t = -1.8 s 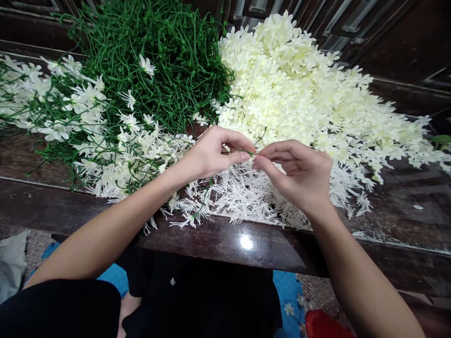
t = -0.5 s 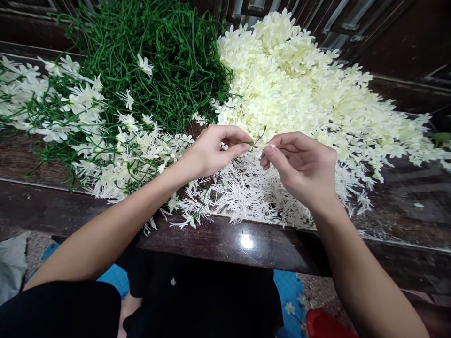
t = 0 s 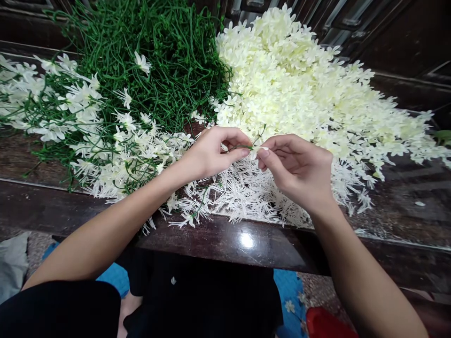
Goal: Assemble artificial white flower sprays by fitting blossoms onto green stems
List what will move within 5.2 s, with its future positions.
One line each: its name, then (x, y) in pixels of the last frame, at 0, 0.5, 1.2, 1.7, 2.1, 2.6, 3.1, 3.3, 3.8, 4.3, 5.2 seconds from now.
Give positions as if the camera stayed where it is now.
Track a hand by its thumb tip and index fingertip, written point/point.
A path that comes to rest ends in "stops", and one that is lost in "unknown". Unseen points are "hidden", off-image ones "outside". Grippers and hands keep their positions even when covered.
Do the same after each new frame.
green branching stem: (248, 147) (249, 147) (249, 150) (250, 153) (250, 153) (251, 155) (254, 146) (254, 145) (254, 151) (257, 154) (255, 140)
left hand: (248, 153)/(251, 150) (251, 148)/(248, 160) (250, 151)/(248, 163) (246, 152)/(248, 164) (246, 153)/(247, 165) (245, 153)/(246, 167) (252, 147)/(252, 160) (252, 144)/(250, 158) (249, 152)/(251, 164) (250, 154)/(251, 166) (249, 143)/(255, 149)
right hand: (254, 156)/(259, 157) (255, 156)/(256, 156) (252, 158)/(252, 159) (255, 157)/(253, 160) (257, 156)/(254, 159) (257, 159)/(254, 161) (254, 155)/(256, 147) (259, 151)/(259, 149) (258, 154)/(257, 156) (259, 157)/(260, 160) (272, 146)/(273, 142)

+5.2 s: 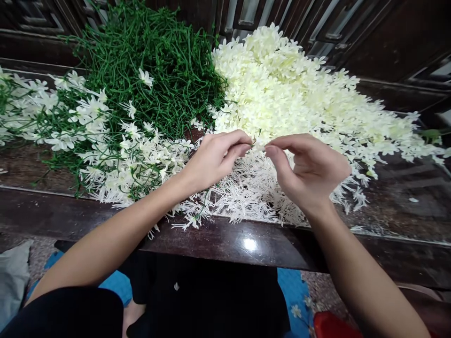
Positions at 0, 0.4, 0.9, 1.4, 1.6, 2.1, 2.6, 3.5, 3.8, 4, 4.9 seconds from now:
green branching stem: (252, 145) (220, 132) hidden hidden hidden hidden hidden hidden hidden hidden hidden
left hand: (245, 147)/(251, 152) (223, 125)/(222, 119) (218, 146)/(222, 154) (224, 154)/(225, 163) (229, 149)/(234, 151) (239, 141)/(243, 138) (242, 150)/(245, 149) (242, 154)/(248, 156) (243, 153)/(247, 153) (244, 147)/(247, 147) (233, 183)/(229, 180)
right hand: (267, 149)/(266, 146) (241, 165)/(233, 164) (236, 173)/(233, 168) (233, 179)/(230, 171) (237, 174)/(231, 176) (250, 161)/(236, 164) (251, 158)/(244, 161) (245, 160)/(243, 163) (255, 157)/(249, 157) (257, 156)/(255, 156) (258, 152)/(254, 158)

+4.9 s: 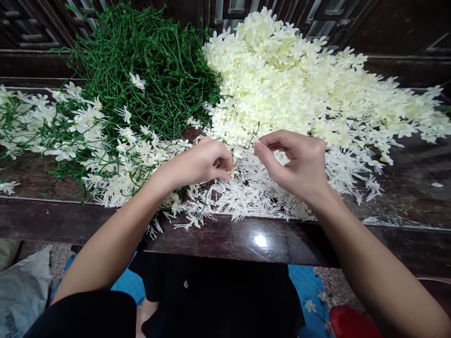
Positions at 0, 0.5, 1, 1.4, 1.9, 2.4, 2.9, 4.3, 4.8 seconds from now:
small cream-white blossom: (233, 172) (239, 158) (243, 154) (245, 152) (245, 150) (245, 153) (244, 151) (256, 142) (269, 134)
left hand: (233, 180)/(229, 178) (237, 150)/(234, 158) (242, 149)/(245, 154) (244, 157)/(245, 156) (246, 155)/(244, 151) (244, 153)/(247, 154) (244, 152)/(247, 150) (251, 145)/(244, 134) (241, 148)/(242, 150)
right hand: (256, 146)/(252, 153) (250, 162)/(245, 173) (247, 162)/(244, 175) (248, 158)/(245, 170) (250, 155)/(242, 163) (249, 155)/(242, 166) (247, 155)/(241, 162) (249, 151)/(250, 150) (261, 138)/(265, 141)

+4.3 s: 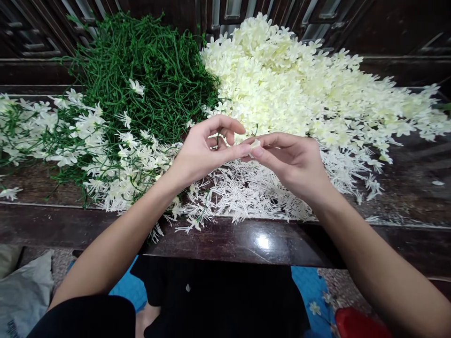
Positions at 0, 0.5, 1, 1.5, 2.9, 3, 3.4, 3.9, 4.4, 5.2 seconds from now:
green branching stem: (220, 140) (226, 146) (231, 146) (232, 146) (242, 137) (244, 140) (246, 146) stops
small cream-white blossom: (254, 145) (267, 137) (244, 163) (247, 157) (255, 148) (255, 148) (252, 152) (250, 154) (250, 154) (253, 149)
left hand: (249, 148)/(242, 137) (240, 151)/(241, 153) (244, 122)/(249, 127) (257, 170)/(252, 145) (239, 149)/(245, 155) (241, 150)/(247, 155) (239, 149)/(245, 157) (239, 150)/(245, 159) (234, 152)/(241, 161) (239, 149)/(244, 153)
right hand: (247, 154)/(248, 152) (258, 141)/(263, 143) (239, 166)/(243, 173) (240, 162)/(242, 163) (252, 153)/(254, 157) (252, 154)/(253, 158) (251, 157)/(247, 162) (250, 158)/(246, 165) (248, 158)/(249, 165) (239, 168)/(240, 145)

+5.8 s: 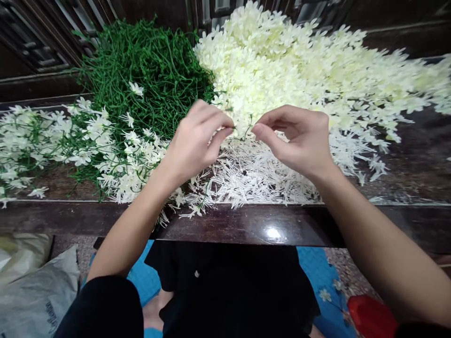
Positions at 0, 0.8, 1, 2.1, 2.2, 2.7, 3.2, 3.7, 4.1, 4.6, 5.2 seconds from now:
cream-white petal piece: hidden hidden hidden (232, 127) (232, 128) (235, 136) (238, 142) (238, 144) (233, 134) (232, 130) (233, 130)
left hand: (229, 129)/(234, 132) (178, 132)/(168, 132) (220, 142)/(224, 147) (224, 132)/(228, 126) (223, 131)/(229, 126) (233, 138)/(235, 134) (237, 143)/(239, 140) (237, 144)/(239, 143) (229, 134)/(233, 133) (229, 129)/(231, 128) (229, 130)/(231, 129)
right hand: (251, 130)/(253, 135) (247, 143)/(240, 142) (254, 134)/(244, 133) (251, 138)/(242, 132) (250, 139)/(239, 134) (238, 149)/(234, 147) (240, 144)/(235, 150) (240, 146)/(235, 152) (249, 132)/(247, 136) (222, 180)/(214, 172) (228, 173)/(223, 172)

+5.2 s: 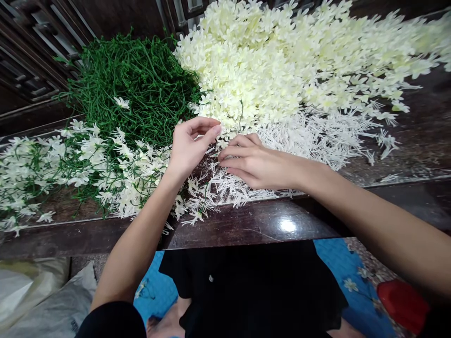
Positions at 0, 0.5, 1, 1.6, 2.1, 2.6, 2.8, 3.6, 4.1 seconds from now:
cream-white petal piece: (223, 129) (224, 130) (225, 130) (226, 130) (227, 129) (230, 132) stops
white spiky stamen piece: hidden hidden (229, 173) (232, 149) (238, 128) (233, 134) stops
left hand: (219, 129)/(221, 128) (221, 131)/(223, 129) (222, 133)/(225, 130) (224, 132)/(226, 131) (225, 130)/(227, 129) (229, 135)/(230, 131) (230, 137)/(231, 135) (231, 137)/(231, 135) (234, 139)/(231, 135)
right hand: (225, 173)/(220, 172) (227, 167)/(230, 171) (225, 179)/(231, 176) (227, 153)/(235, 153) (231, 130)/(240, 131) (226, 139)/(233, 140) (226, 141)/(233, 143) (228, 140)/(234, 137) (229, 143)/(232, 146)

